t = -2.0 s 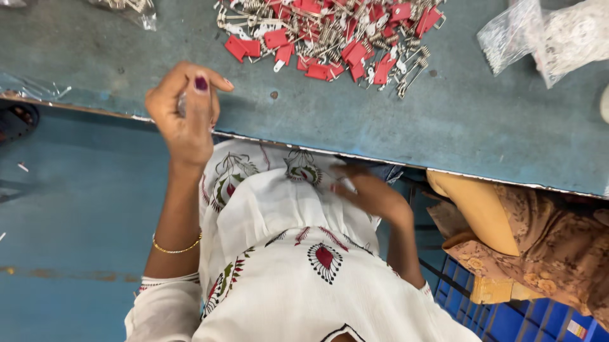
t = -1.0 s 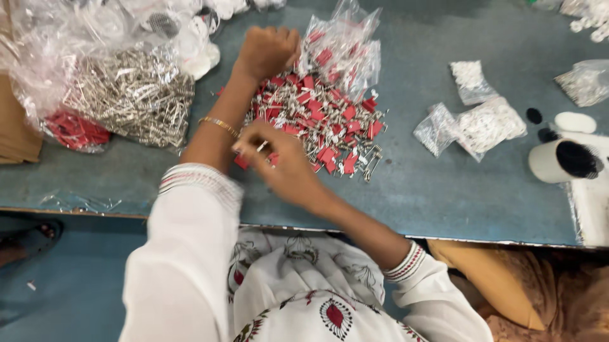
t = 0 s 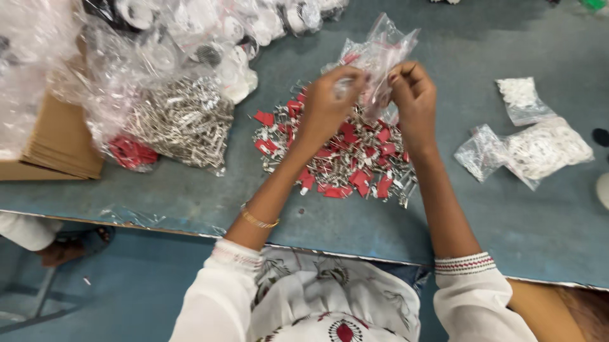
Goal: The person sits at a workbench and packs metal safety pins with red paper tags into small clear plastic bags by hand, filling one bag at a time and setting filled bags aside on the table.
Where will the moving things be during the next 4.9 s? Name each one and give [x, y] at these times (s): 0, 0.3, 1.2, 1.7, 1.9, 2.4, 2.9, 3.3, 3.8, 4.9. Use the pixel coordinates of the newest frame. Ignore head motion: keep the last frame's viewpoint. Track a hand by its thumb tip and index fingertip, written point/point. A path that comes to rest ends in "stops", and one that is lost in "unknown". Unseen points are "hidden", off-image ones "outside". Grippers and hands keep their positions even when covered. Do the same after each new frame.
bunch of empty clear plastic bags: [343, 89] [338, 97] [333, 107] [331, 130] [326, 131] [328, 92] [317, 90] [307, 108] [296, 110] [306, 102]
small clear bag of red tags and metal parts: [379, 87] [359, 104] [351, 116] [355, 107] [353, 115] [348, 95] [341, 98] [329, 112] [334, 104] [344, 102]
left hand: [358, 89]/[357, 85] [351, 93]/[356, 89] [354, 105]/[352, 108] [347, 96]/[349, 106] [350, 109]/[349, 112] [334, 95]/[321, 98] [311, 92]/[315, 80] [307, 111]/[307, 111] [308, 98]/[309, 108] [322, 94]/[325, 88]
right hand: [394, 78]/[389, 79] [370, 97]/[366, 92] [365, 101]/[360, 115] [372, 105]/[364, 117] [368, 106]/[361, 119] [373, 104]/[370, 108] [374, 94]/[358, 101] [361, 107]/[354, 108] [359, 102]/[360, 103] [365, 103]/[366, 99]

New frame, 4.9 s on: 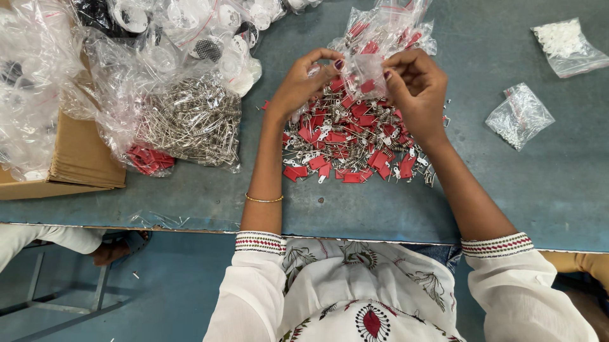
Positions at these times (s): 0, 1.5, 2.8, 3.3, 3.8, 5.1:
bunch of empty clear plastic bags: [322, 81] [321, 85] [336, 66] [349, 63] [356, 64] [326, 88]
small clear bag of red tags and metal parts: [364, 74] [368, 58] [380, 40] [387, 36] [389, 38] hidden
left hand: [337, 69]/[340, 62] [340, 71]/[338, 70] [353, 79]/[342, 61] [359, 73]/[368, 57] [370, 75]/[366, 70] [326, 58]/[332, 72]
right hand: [388, 72]/[389, 66] [380, 69]/[390, 57] [394, 61]/[400, 56] [398, 56]/[408, 59] [402, 60]/[407, 65] [413, 78]/[419, 81]

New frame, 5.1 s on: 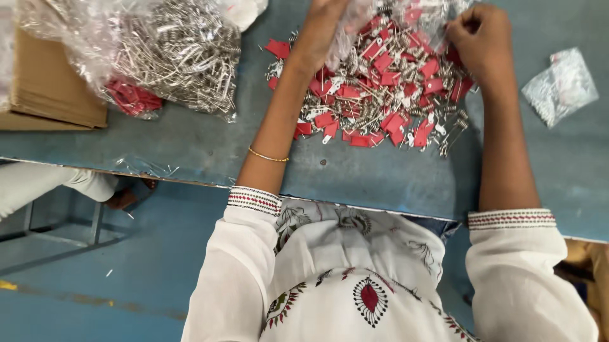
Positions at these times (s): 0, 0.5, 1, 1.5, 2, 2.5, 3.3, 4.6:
bunch of empty clear plastic bags: [346, 28] [351, 34] [404, 32] [385, 36] [376, 50] [372, 51] [378, 37] [351, 21]
small clear bag of red tags and metal parts: [423, 17] [418, 10] [431, 8] [414, 4] [407, 35] [403, 29] [407, 22] outside
left hand: outside/[356, 7] outside [430, 50]/[410, 23] [407, 9]/[410, 6] [415, 30]/[409, 33] [391, 10]/[401, 15] [389, 8]/[372, 13] [366, 0]/outside
right hand: [450, 27]/[457, 32] [429, 33]/[449, 23] outside [442, 3]/outside [427, 15]/[420, 37] [444, 15]/[441, 49] [424, 32]/[435, 47] outside/[446, 11]

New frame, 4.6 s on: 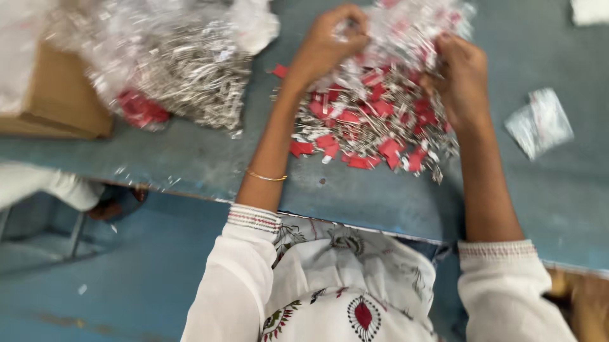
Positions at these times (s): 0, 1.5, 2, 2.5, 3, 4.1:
bunch of empty clear plastic bags: [352, 55] [384, 39] [387, 35] [387, 30] [388, 27] [414, 18]
small clear bag of red tags and metal parts: [404, 36] [420, 13] [422, 12] [425, 2] outside outside
left hand: [366, 39]/[363, 35] [396, 21]/[384, 17] [392, 22]/[382, 20] [391, 23]/[386, 16] [390, 22]/[385, 16] [424, 1]/outside
right hand: [447, 41]/[437, 53] [458, 28]/[451, 39] [452, 21]/[448, 28] [457, 16]/[457, 15] [442, 22]/[445, 20] [435, 32]/[448, 9]

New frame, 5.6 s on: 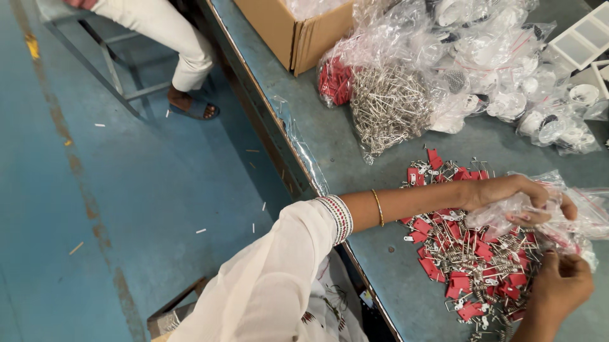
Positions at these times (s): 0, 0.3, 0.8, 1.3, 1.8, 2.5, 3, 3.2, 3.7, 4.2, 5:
bunch of empty clear plastic bags: [514, 211] [520, 221] [511, 222] [504, 221] [507, 225] [504, 228] [502, 230] [508, 232] [557, 229] [526, 226] [522, 216]
small clear bag of red tags and metal parts: [566, 243] [585, 254] [562, 253] [548, 255] [530, 249] [522, 248] [532, 247] [529, 246] [546, 247] [557, 246] [562, 258]
left hand: [545, 208]/[571, 221] [556, 222]/[569, 226] [534, 220]/[539, 223] [518, 224]/[516, 223] [539, 236]/[537, 235] [531, 237]/[532, 240] [538, 232]/[527, 240] [533, 241]/[530, 239] [539, 226]/[550, 209] [562, 222]/[572, 228] [525, 220]/[511, 214]
right hand: [552, 261]/[562, 261] [606, 277]/[603, 263] [600, 276]/[587, 256] [570, 261]/[581, 246] [557, 253]/[555, 250] [537, 253]/[528, 255] [562, 262]/[547, 260] [540, 251]/[537, 254] [549, 259]/[556, 258] [577, 265]/[569, 240] [608, 280]/[590, 267]

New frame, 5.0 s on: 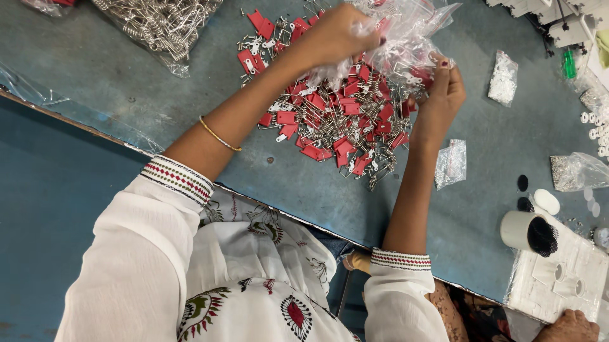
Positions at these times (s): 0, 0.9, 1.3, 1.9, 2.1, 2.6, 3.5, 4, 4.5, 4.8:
bunch of empty clear plastic bags: [371, 40] [375, 46] [378, 42] [378, 44] [378, 44] [378, 46] [377, 47] [381, 41] [383, 25] [379, 26]
small clear bag of red tags and metal parts: [411, 65] [410, 57] [417, 61] [415, 59] [412, 56] [412, 59] [443, 49] hidden hidden hidden
small clear bag of red tags and metal parts: hidden hidden hidden hidden hidden hidden hidden [422, 60] [423, 59] [440, 62]
left hand: [374, 43]/[363, 42] [370, 48]/[356, 38] [373, 48]/[364, 36] [373, 50]/[366, 37] [371, 50]/[363, 40] [367, 51]/[364, 47] [378, 48]/[365, 37] [376, 26]/[383, 25] [368, 18]/[381, 5] [364, 10]/[385, 8]
right hand: [444, 66]/[431, 61] [445, 60]/[441, 59] [454, 60]/[448, 59] [450, 62]/[443, 59] [440, 63]/[445, 55] [425, 66]/[422, 79] [470, 66]/[475, 70] [435, 72]/[449, 55] [410, 81]/[418, 73] [445, 74]/[453, 66]

